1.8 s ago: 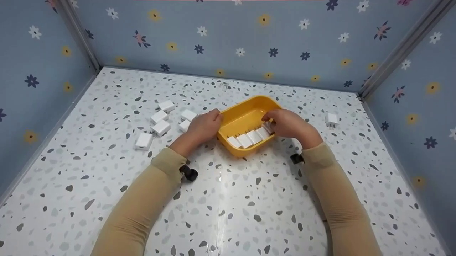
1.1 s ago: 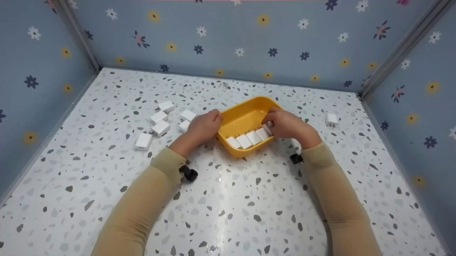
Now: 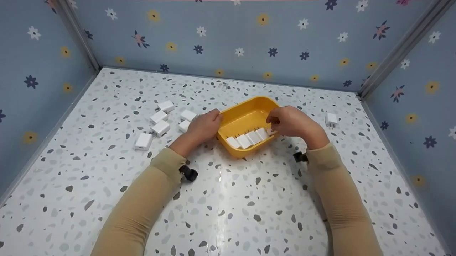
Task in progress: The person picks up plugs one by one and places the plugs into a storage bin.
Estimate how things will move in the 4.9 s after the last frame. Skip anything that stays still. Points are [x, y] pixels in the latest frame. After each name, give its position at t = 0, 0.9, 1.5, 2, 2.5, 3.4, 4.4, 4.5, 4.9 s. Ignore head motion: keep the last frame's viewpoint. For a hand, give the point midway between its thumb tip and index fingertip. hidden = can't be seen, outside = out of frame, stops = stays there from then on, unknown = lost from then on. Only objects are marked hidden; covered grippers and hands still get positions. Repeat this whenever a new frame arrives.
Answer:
right hand: [265, 123] [268, 127] [265, 125] [265, 121] [279, 107] [313, 98] [322, 113] stops

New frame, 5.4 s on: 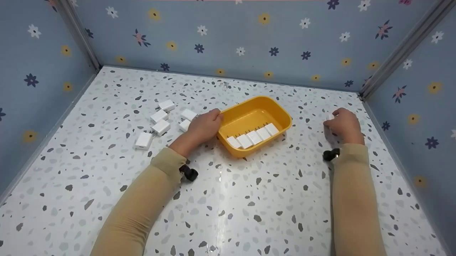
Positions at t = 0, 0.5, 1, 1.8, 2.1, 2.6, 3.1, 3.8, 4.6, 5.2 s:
white plug: [332, 117] [333, 114] [333, 106] [325, 103] [321, 102] [315, 99] [308, 99] [292, 104] [282, 111] [280, 113]
right hand: [324, 116] [324, 113] [319, 100] [309, 98] [306, 97] [301, 94] [296, 94] [283, 98] [273, 105] [271, 107]

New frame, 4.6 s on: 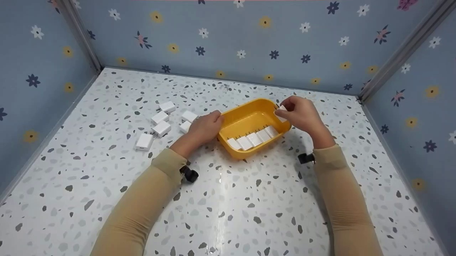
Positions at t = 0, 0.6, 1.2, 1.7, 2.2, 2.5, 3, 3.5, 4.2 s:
white plug: [282, 113] [280, 115] [277, 115] [276, 117] [276, 120] [275, 124] stops
right hand: [273, 107] [271, 109] [270, 111] [270, 112] [271, 116] [271, 118] [270, 120] [270, 121] [268, 115]

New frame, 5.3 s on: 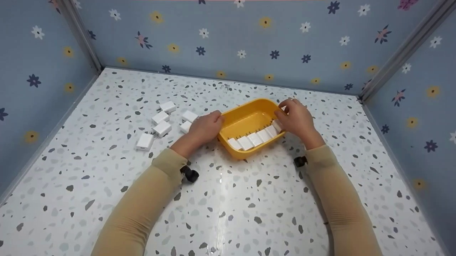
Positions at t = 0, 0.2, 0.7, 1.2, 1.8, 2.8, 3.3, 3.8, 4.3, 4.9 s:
white plug: [186, 127] [186, 127] [186, 127] [186, 127] hidden hidden hidden [193, 127] [194, 129] [196, 130]
left hand: [217, 117] [218, 116] [217, 117] [217, 116] [217, 113] [194, 106] [193, 121] [186, 128] [189, 131] [193, 131]

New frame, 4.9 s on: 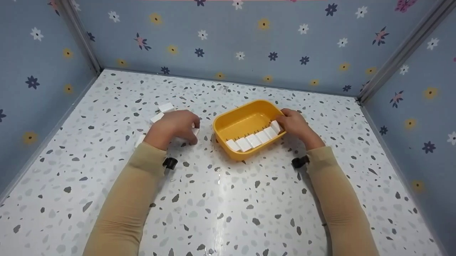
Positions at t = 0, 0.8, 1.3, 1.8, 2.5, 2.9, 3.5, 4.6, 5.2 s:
white plug: [195, 132] [196, 119] [203, 110] [208, 106] [214, 104] [221, 114] [223, 119] [227, 125] [228, 129]
left hand: [191, 133] [195, 120] [201, 110] [206, 106] [213, 104] [217, 112] [220, 112] [225, 122] [223, 123]

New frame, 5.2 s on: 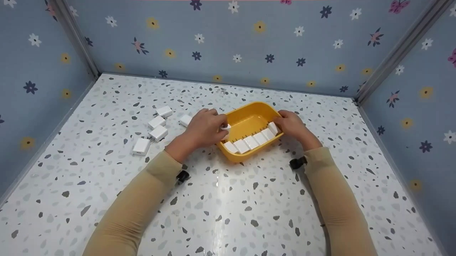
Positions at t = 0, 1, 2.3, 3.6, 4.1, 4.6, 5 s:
left hand: [220, 125] [217, 123] [214, 126] [214, 127] [214, 110] [198, 96] [195, 106]

